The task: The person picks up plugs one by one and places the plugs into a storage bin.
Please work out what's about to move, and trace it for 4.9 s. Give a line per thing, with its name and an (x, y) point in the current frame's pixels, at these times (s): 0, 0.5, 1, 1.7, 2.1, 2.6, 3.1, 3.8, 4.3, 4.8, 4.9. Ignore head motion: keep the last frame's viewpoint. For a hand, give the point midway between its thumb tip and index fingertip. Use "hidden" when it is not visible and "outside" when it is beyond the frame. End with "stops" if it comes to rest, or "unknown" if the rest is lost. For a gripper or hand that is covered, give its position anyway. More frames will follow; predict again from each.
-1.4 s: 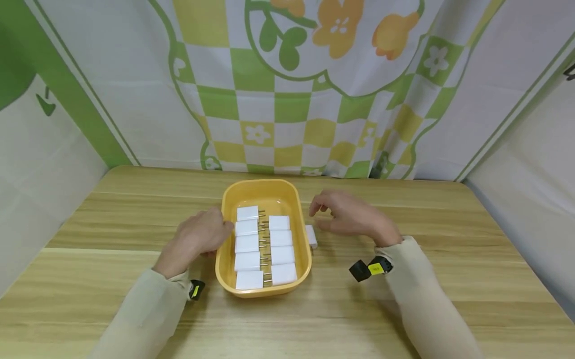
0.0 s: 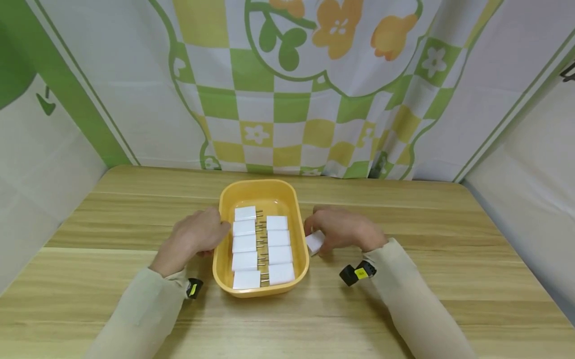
white plug with metal prongs: (315, 241) (327, 235) (331, 221) (294, 202) (275, 201) (270, 204) (271, 210) hidden hidden (273, 209) (276, 210)
right hand: (304, 246) (319, 239) (321, 223) (280, 203) (262, 200) (261, 207) (268, 211) (265, 212) (267, 211) (265, 207) (267, 206)

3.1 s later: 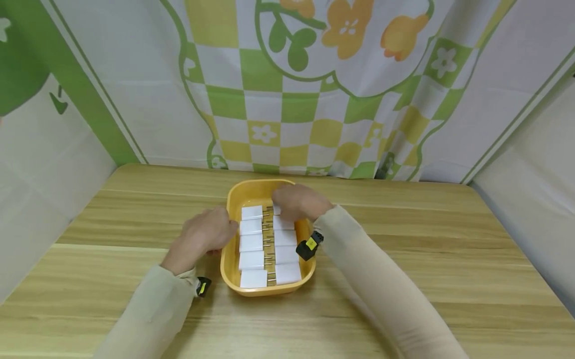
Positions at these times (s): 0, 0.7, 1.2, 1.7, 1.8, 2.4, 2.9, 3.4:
right hand: (274, 210) (272, 212) (274, 211) (272, 207) (274, 206) (295, 210) (296, 212) (303, 228)

